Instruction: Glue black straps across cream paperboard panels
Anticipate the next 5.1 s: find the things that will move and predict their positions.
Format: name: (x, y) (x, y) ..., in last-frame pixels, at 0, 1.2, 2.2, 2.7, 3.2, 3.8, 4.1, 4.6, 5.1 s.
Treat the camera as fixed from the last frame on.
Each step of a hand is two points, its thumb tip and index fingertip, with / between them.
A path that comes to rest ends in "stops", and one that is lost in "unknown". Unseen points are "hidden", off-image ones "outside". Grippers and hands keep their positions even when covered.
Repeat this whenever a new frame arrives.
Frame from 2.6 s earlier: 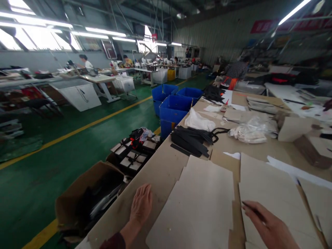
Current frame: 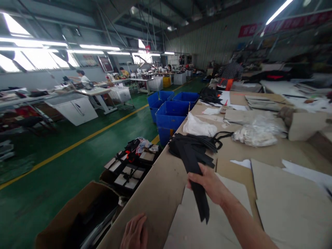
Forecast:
bunch of black straps: (195, 178) outside outside outside outside outside outside outside outside
left hand: (144, 228)/(147, 218) outside outside outside outside outside outside outside outside
right hand: (188, 173)/(190, 172) outside outside outside outside outside outside outside outside

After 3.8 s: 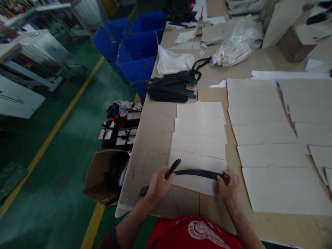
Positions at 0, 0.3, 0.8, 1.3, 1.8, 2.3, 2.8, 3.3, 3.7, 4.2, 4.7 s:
bunch of black straps: (167, 175) (167, 167) (168, 165) (168, 164) (172, 168) (174, 166) (162, 188) (154, 183) (147, 189) (159, 201) (169, 200)
black strap: (199, 173) (198, 173) (199, 173) (199, 172) (197, 172) (198, 171) (188, 171) (197, 172) (179, 190) (175, 191) (175, 191)
cream paperboard panel: (197, 173) (197, 173) (197, 173) (197, 173) (197, 173) (197, 173) (197, 173) (196, 174) (178, 191) (175, 193) (175, 193)
left hand: (172, 173)/(172, 175) (172, 169)/(172, 167) (173, 167)/(171, 164) (173, 166)/(171, 164) (174, 168)/(175, 167) (178, 167)/(175, 164) (175, 173)/(178, 178) (168, 170)/(171, 166) (150, 187)/(153, 185) (174, 192)/(177, 200) (185, 187)/(185, 200)
right hand: (219, 176)/(223, 173) (219, 176)/(224, 173) (219, 176)/(224, 173) (220, 176)/(224, 173) (219, 177)/(218, 175) (213, 174)/(217, 174) (204, 176)/(202, 172) (217, 179)/(224, 172) (204, 199)/(206, 189) (180, 178)/(179, 166) (187, 183)/(186, 169)

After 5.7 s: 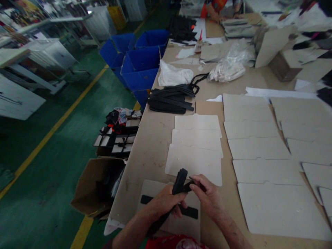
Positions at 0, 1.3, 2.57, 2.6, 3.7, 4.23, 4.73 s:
bunch of black straps: (171, 197) (167, 157) (167, 153) (167, 154) (171, 160) (170, 156) (161, 153)
black strap: (188, 187) (193, 163) (195, 163) (195, 163) (193, 163) (195, 164) (192, 166)
left hand: (187, 195)/(187, 198) (173, 163)/(173, 162) (170, 158)/(169, 157) (170, 158)/(169, 157) (173, 160)/(175, 159) (175, 159)/(170, 155) (169, 158)/(168, 159)
right hand: (193, 185)/(192, 184) (216, 164)/(216, 162) (215, 164)/(217, 162) (215, 164)/(217, 162) (215, 169)/(210, 165) (215, 175)/(212, 166) (215, 170)/(217, 171)

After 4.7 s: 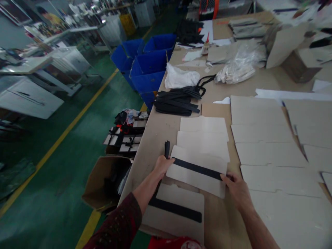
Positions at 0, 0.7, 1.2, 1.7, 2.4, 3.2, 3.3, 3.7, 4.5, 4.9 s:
bunch of black straps: (167, 154) (143, 183) (154, 179) (174, 189) (180, 192) (167, 171) (167, 167) (167, 162) stops
black strap: (198, 169) (173, 205) stops
black strap: hidden hidden hidden hidden hidden (193, 177) (194, 173) (193, 168) stops
cream paperboard panel: (198, 171) (173, 207) stops
cream paperboard panel: (202, 142) (202, 142) (196, 163) (194, 166) stops
left hand: (174, 160)/(173, 160) (157, 172)/(158, 171) (171, 173)/(173, 165) (192, 182)/(195, 189) (198, 183)/(198, 189) (172, 179)/(172, 182) (173, 174)/(172, 177) (174, 168)/(173, 170) (175, 165)/(174, 165) (175, 166)/(175, 167)
right hand: (222, 174)/(224, 176) (217, 172)/(223, 166) (217, 178)/(219, 172) (196, 167)/(193, 159) (200, 173)/(197, 164) (217, 177)/(217, 175) (217, 174)/(217, 172) (215, 170)/(215, 168) stops

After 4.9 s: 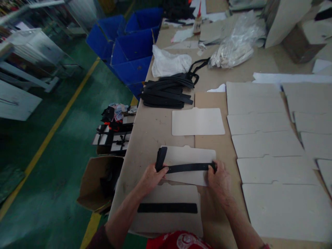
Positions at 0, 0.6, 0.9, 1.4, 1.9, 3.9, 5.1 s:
bunch of black straps: (159, 163) (159, 158) (159, 157) (160, 157) (159, 158) (126, 175) (165, 191)
black strap: (189, 167) (189, 165) (189, 165) (189, 164) (187, 164) (167, 207) (167, 207)
left hand: (167, 168)/(167, 168) (164, 162)/(163, 161) (164, 161)/(163, 160) (164, 161)/(162, 157) (164, 161)/(162, 157) (139, 179)/(136, 177) (186, 182)/(189, 188)
right hand: (211, 166)/(212, 162) (211, 167)/(212, 165) (211, 166)/(212, 165) (210, 167)/(211, 166) (210, 167)/(209, 165) (206, 175)/(209, 169) (192, 168)/(189, 162)

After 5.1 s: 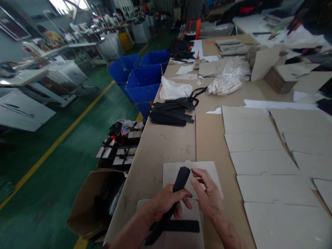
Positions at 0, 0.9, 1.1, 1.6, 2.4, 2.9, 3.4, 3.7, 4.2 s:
bunch of black straps: (170, 201) (165, 182) (166, 178) (164, 176) (164, 182) (163, 175) (163, 175) (165, 180) (168, 180)
black strap: hidden (193, 187) (194, 181) (191, 179) (192, 181) (191, 179) stops
left hand: (189, 192)/(192, 200) (171, 192)/(172, 194) (173, 185)/(173, 187) (170, 182)/(169, 182) (168, 187)/(169, 186) (167, 181)/(167, 179) (167, 180)/(166, 179) (169, 179)/(169, 177) (173, 180)/(172, 179)
right hand: (195, 179)/(192, 174) (215, 183)/(216, 180) (215, 179)/(217, 176) (214, 178)/(215, 174) (213, 177)/(216, 175) (213, 177)/(215, 175) (213, 177)/(215, 175) (213, 178)/(212, 177) (214, 191)/(205, 180)

